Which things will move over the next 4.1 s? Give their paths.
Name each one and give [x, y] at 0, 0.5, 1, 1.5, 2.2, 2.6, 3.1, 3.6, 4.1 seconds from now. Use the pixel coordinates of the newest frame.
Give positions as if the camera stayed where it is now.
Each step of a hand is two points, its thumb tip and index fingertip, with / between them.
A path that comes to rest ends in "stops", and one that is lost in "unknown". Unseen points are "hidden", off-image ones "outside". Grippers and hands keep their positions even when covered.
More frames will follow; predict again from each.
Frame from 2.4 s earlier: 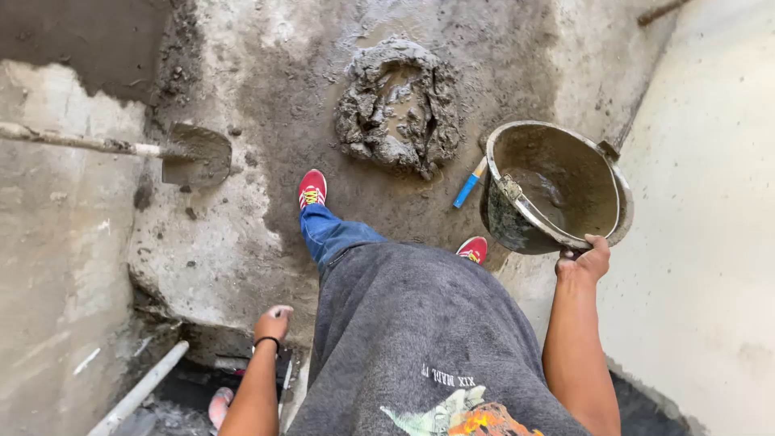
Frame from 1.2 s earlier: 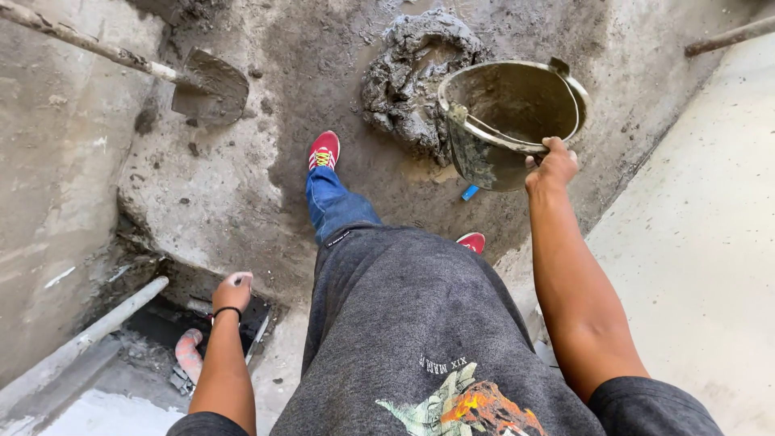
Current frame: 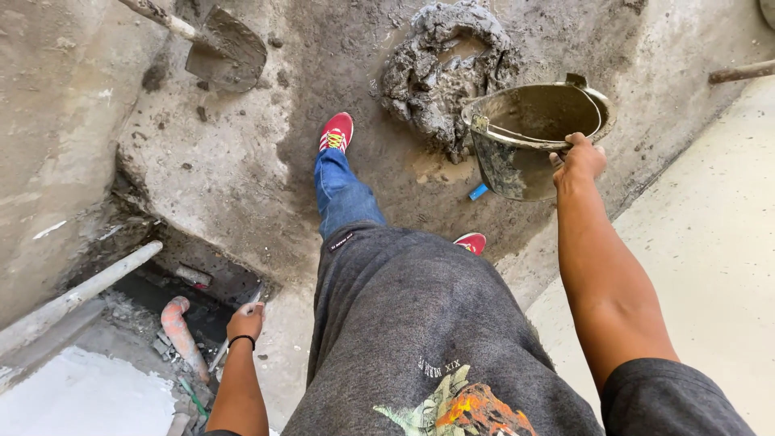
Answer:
dark cement-stained bucket: [535, 136] [538, 116] [549, 144] [533, 157] [527, 191] [537, 208] [539, 239] [578, 220] [578, 228]
left hand: [261, 301]/[261, 310] [264, 303]/[266, 308] [258, 281]/[257, 285] [389, 126]/[382, 140] [487, 184]/[485, 165] [509, 197]/[493, 185] [504, 279]/[497, 273] [487, 262]/[480, 260] [490, 249]/[480, 252]
right hand: [573, 135]/[583, 138] [575, 129]/[587, 131] [590, 162]/[601, 166] [564, 198]/[570, 205] [550, 263]/[557, 262] [547, 265]/[549, 266] [545, 275]/[554, 284] [586, 257]/[588, 254] [603, 264]/[580, 245]

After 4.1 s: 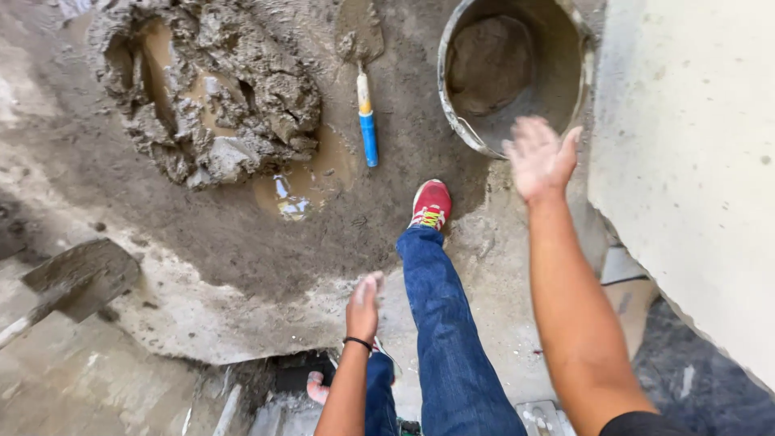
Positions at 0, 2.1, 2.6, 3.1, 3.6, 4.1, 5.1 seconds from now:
T-handled shovel: [24, 323] [24, 323] [15, 330] [4, 338] [56, 296] [57, 261] [187, 259]
left hand: [375, 280]/[382, 277] outside unknown
right hand: [583, 128]/[533, 115] [416, 342]/[414, 324] outside outside outside outside outside

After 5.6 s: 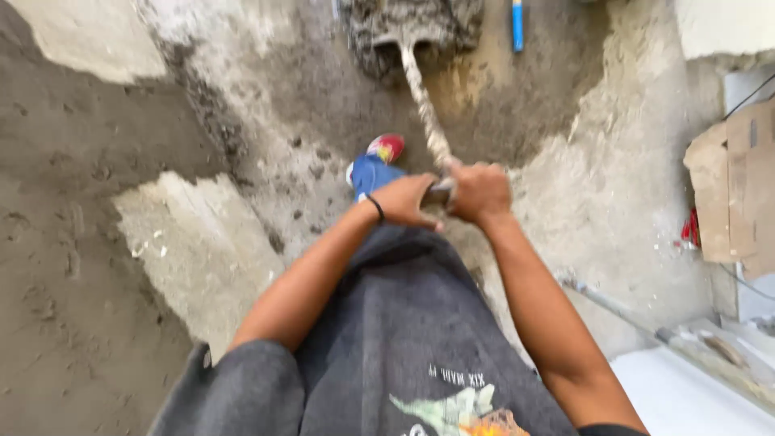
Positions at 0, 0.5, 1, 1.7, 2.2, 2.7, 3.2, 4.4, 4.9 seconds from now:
T-handled shovel: [423, 107] [455, 77] [456, 62] [461, 68] [472, 89] [481, 85] [480, 83] [489, 23] [487, 47]
left hand: [438, 225]/[436, 186] [443, 101]/[435, 118] [459, 48]/[454, 53] [476, 73]/[467, 80] [486, 104]/[465, 112] [500, 98]/[492, 109] [494, 98]/[473, 110] [509, 29]/[469, 26] [502, 86]/[465, 72]
right hand: [450, 191]/[452, 172] [526, 152]/[521, 152] [558, 151]/[549, 145] [538, 105]/[534, 99] [566, 133]/[557, 127] [583, 122]/[572, 120] [589, 114]/[579, 110] [571, 72]/[557, 75] [553, 120]/[549, 113]

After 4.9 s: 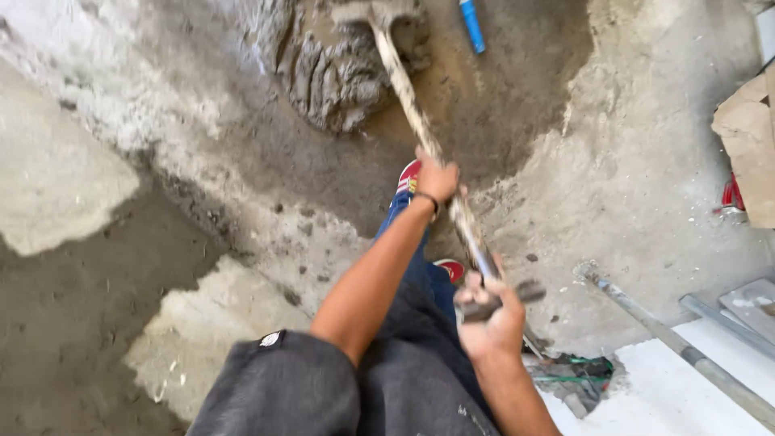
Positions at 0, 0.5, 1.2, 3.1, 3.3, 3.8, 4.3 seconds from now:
T-handled shovel: [424, 133] [398, 168] [362, 244] [428, 174] [417, 131] [423, 145] [442, 152]
left hand: [453, 165]/[413, 148] [419, 182]/[406, 174] [386, 233]/[385, 234] [431, 153]/[431, 159] [408, 103]/[401, 107] [427, 128]/[417, 132] [455, 152]/[444, 154]
right hand: [489, 279]/[492, 248] [423, 297]/[441, 264] [364, 362]/[389, 327] unknown

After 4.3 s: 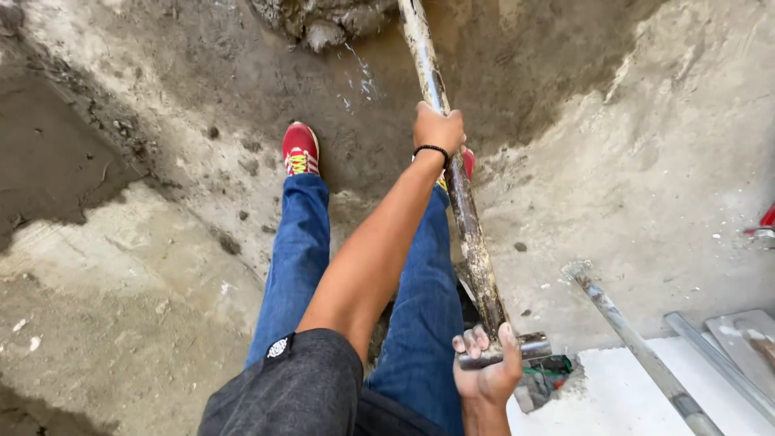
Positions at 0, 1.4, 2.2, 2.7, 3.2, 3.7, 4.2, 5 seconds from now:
T-handled shovel: [437, 109] [366, 118] [431, 154] [467, 131] outside outside [731, 24] outside
left hand: [456, 113]/[440, 112] [388, 122]/[374, 128] [434, 140]/[426, 148] [470, 109]/[474, 119] outside [584, 4]/[579, 16] [646, 23]/[613, 29] outside/[712, 8]
right hand: [510, 336]/[498, 332] [474, 355]/[481, 316] [566, 376]/[565, 334] [715, 359]/[690, 303] unknown

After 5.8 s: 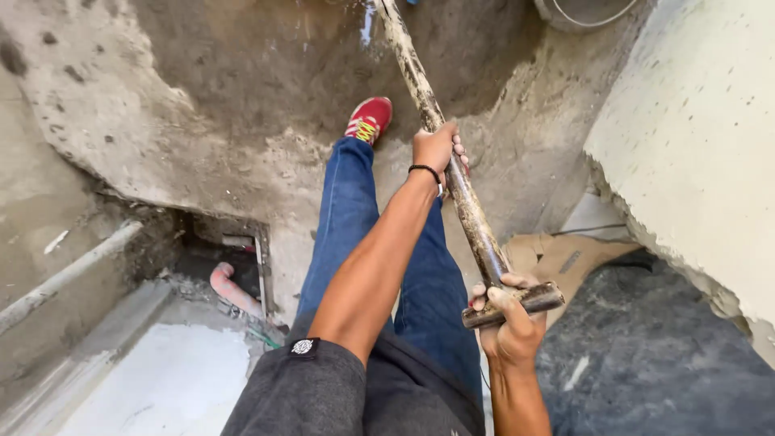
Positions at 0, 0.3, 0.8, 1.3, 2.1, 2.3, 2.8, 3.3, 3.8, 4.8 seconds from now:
T-handled shovel: [436, 127] [396, 90] outside [272, 19] [268, 38] [276, 45] [291, 49] outside [319, 8] outside
left hand: [457, 121]/[456, 131] [431, 132]/[424, 136] outside [320, 67]/[316, 74] [315, 85]/[314, 94] [326, 90]/[325, 96] [326, 69]/[319, 72] outside [350, 39]/[338, 43] outside
right hand: [496, 288]/[506, 272] [462, 325]/[473, 305] [302, 124]/[318, 104] [334, 268]/[356, 250] [320, 269]/[349, 249] [333, 270]/[357, 250] [369, 325]/[384, 295] [341, 124]/[366, 110] [335, 276]/[355, 260] [327, 121]/[350, 108]

